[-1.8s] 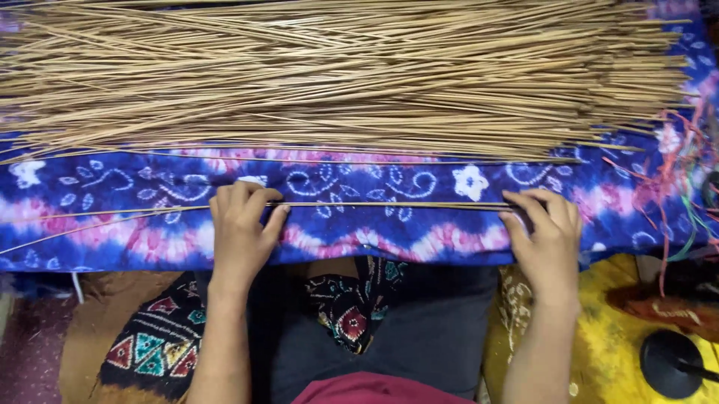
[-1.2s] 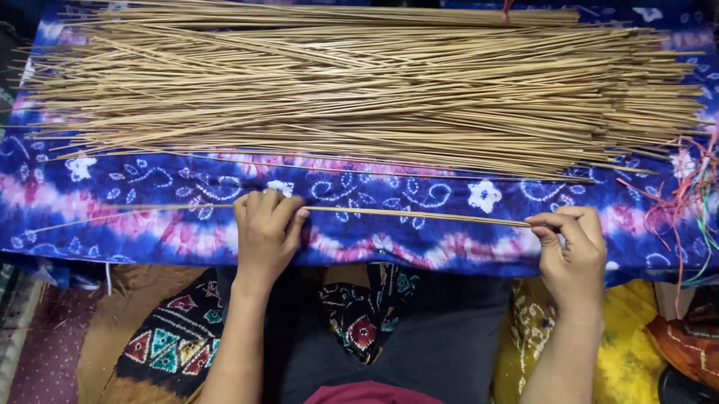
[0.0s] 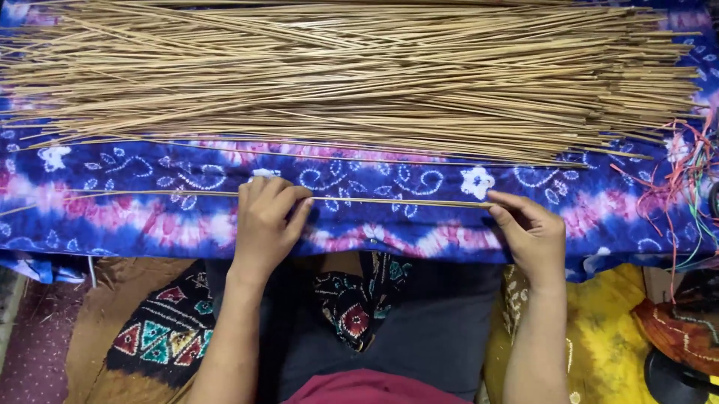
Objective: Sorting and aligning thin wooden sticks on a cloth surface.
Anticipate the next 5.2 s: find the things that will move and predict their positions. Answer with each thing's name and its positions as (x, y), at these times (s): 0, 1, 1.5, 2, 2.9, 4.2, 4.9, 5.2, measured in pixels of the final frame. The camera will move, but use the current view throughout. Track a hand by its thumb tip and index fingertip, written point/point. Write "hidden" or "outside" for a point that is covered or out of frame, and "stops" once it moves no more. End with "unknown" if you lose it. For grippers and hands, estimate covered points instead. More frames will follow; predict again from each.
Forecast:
small bunch of thin wooden sticks: (258, 195) (247, 207) (247, 207) (247, 207) (247, 207) (247, 207) (239, 210) (237, 210)
thin wooden stick: hidden (355, 159) (360, 174) (330, 190) (298, 226) (290, 237) hidden hidden
left hand: (313, 198)/(310, 199) (314, 185)/(312, 176) (315, 167)/(312, 164) (294, 183)/(281, 182) (281, 228)/(275, 228) (316, 236)/(312, 236) (279, 217)/(265, 210) (281, 213)/(263, 213)
right hand: (490, 209)/(491, 197) (492, 198)/(483, 185) (473, 185)/(468, 183) (491, 189)/(475, 188) (421, 228)/(403, 224) (395, 239)/(384, 233) (447, 231)/(444, 222) (452, 228)/(451, 225)

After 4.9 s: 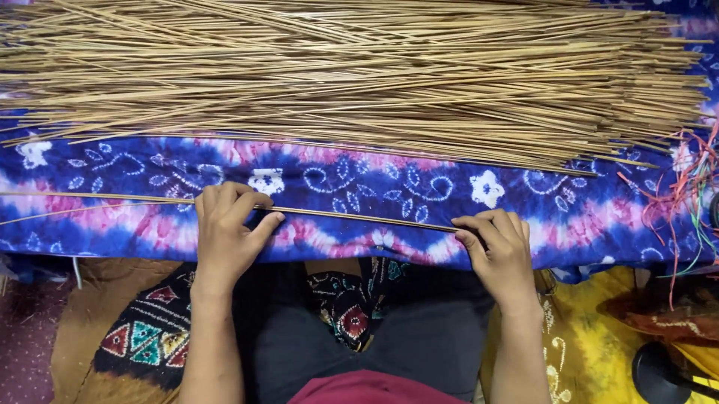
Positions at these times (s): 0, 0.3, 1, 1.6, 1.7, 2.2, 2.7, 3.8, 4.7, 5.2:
small bunch of thin wooden sticks: (242, 205) (239, 206) (244, 194) (252, 193) (256, 192) (252, 192) (235, 197) (238, 202) stops
thin wooden stick: hidden hidden hidden hidden hidden hidden hidden (348, 157) (336, 170) (330, 175)
left hand: (284, 214)/(271, 206) (286, 210)/(268, 210) (307, 197)/(296, 197) (308, 189)/(303, 195) (308, 189)/(304, 194) (306, 189)/(303, 195) (307, 192)/(306, 193) (323, 185)/(311, 154) (308, 178)/(300, 174) (315, 179)/(305, 175)
right hand: (454, 230)/(452, 221) (459, 227)/(459, 224) (473, 208)/(474, 205) (480, 194)/(460, 190) (474, 200)/(461, 192) (458, 200)/(456, 193) (460, 201)/(456, 197) (478, 191)/(474, 167) (476, 189)/(470, 172) (474, 191)/(474, 181)

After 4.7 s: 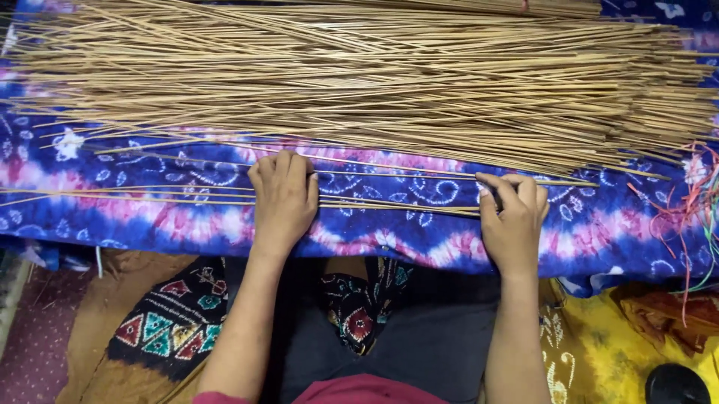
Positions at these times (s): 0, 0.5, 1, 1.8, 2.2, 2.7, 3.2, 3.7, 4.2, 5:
thin wooden stick: (343, 172) (337, 177) (340, 177) (343, 244) (298, 262) (305, 242) (300, 226) (310, 225) (281, 245) (266, 238)
left hand: (315, 179)/(307, 175) (322, 181)/(312, 176) (315, 176)/(308, 177) (338, 242)/(337, 239) (351, 254)/(350, 256) (319, 236)/(316, 232) (285, 224)/(280, 222) (263, 224)/(255, 225) (334, 242)/(332, 246) (289, 231)/(289, 231)
right hand: (481, 195)/(475, 178) (480, 196)/(480, 187) (484, 194)/(484, 191) (408, 246)/(393, 238) (387, 250)/(379, 251) (412, 239)/(397, 239) (463, 229)/(454, 229) (457, 230)/(451, 232) (401, 246)/(391, 241) (426, 233)/(422, 233)

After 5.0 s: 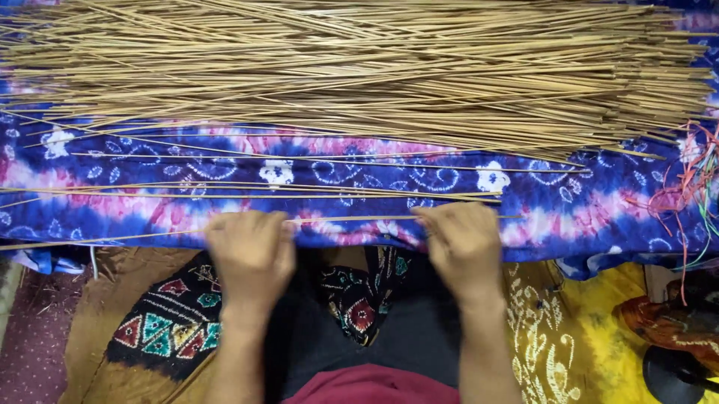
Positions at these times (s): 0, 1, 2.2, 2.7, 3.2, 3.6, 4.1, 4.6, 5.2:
small bunch of thin wooden sticks: (249, 191) (249, 191) (246, 193) (271, 190) (280, 189) (272, 189) (267, 190) (256, 190) (256, 187)
left hand: (287, 218)/(286, 217) (302, 208)/(300, 209) (313, 199)/(302, 196) (303, 194)/(294, 193) (323, 192)/(312, 192) (323, 191)/(311, 191) (321, 193)/(312, 189) (323, 194)/(312, 188) (337, 191)/(329, 190)
right hand: (423, 216)/(419, 215) (435, 207)/(431, 205) (460, 214)/(462, 210) (503, 186)/(497, 198) (527, 180)/(512, 164) (483, 192)/(473, 186) (477, 196)/(468, 190) (473, 203)/(468, 191) (467, 206)/(463, 198)

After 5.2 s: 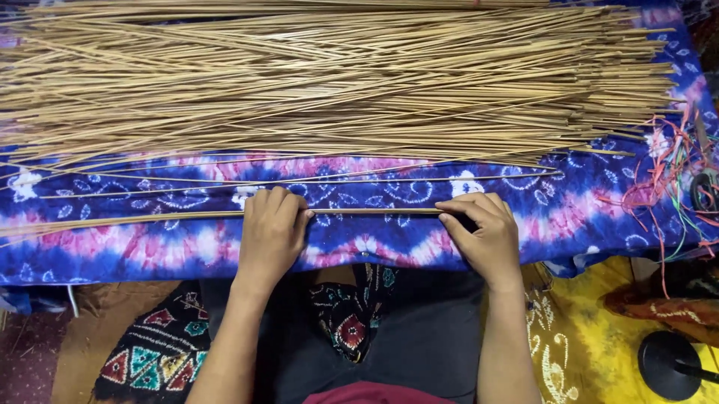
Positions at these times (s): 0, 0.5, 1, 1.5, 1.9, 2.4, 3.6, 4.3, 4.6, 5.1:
thin wooden stick: (303, 182) (303, 182) (303, 182) (303, 182) (303, 182) (306, 185) (300, 245) (291, 263) (260, 254) (250, 229)
left hand: (312, 210)/(303, 211) (309, 207)/(302, 210) (312, 211)/(308, 212) (313, 211)/(306, 212) (312, 209)/(303, 194) (294, 201)/(288, 183) (272, 245)/(269, 248) (335, 254)/(326, 252) (300, 247)/(296, 247) (284, 223)/(282, 225)
right hand: (441, 216)/(437, 208) (440, 216)/(438, 207) (445, 214)/(441, 208) (448, 213)/(443, 206) (447, 214)/(441, 209) (455, 190)/(447, 188) (421, 243)/(389, 227) (365, 253)/(349, 252) (394, 239)/(375, 240) (412, 224)/(402, 221)

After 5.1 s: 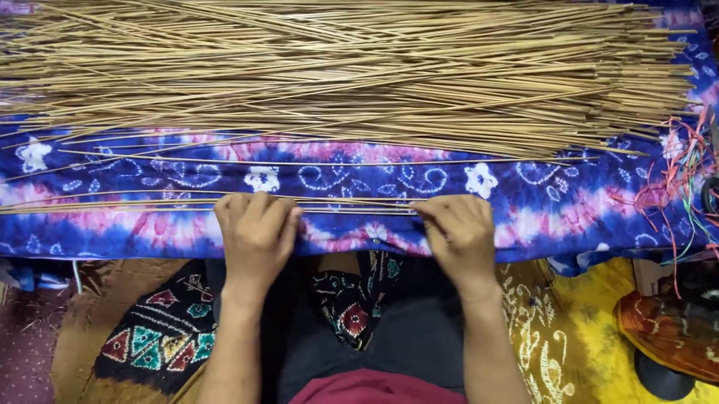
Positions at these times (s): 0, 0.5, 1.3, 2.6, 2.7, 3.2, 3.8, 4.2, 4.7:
small bunch of thin wooden sticks: (238, 202) (233, 204) (230, 199) (242, 187) (245, 180) (239, 186) (224, 183) (219, 188) (217, 182)
left hand: (297, 206)/(294, 207) (297, 208)/(282, 189) (300, 194)/(284, 194) (311, 193)/(281, 187) (309, 182)/(280, 182) (310, 185)/(285, 189) (304, 187)/(291, 187) stops
right hand: (425, 213)/(415, 209) (439, 214)/(439, 199) (455, 199)/(450, 197) (454, 195)/(455, 188) (455, 185)/(455, 179) (474, 165)/(451, 162) (428, 196)/(430, 187) (432, 189)/(428, 187) (433, 187)/(430, 181)

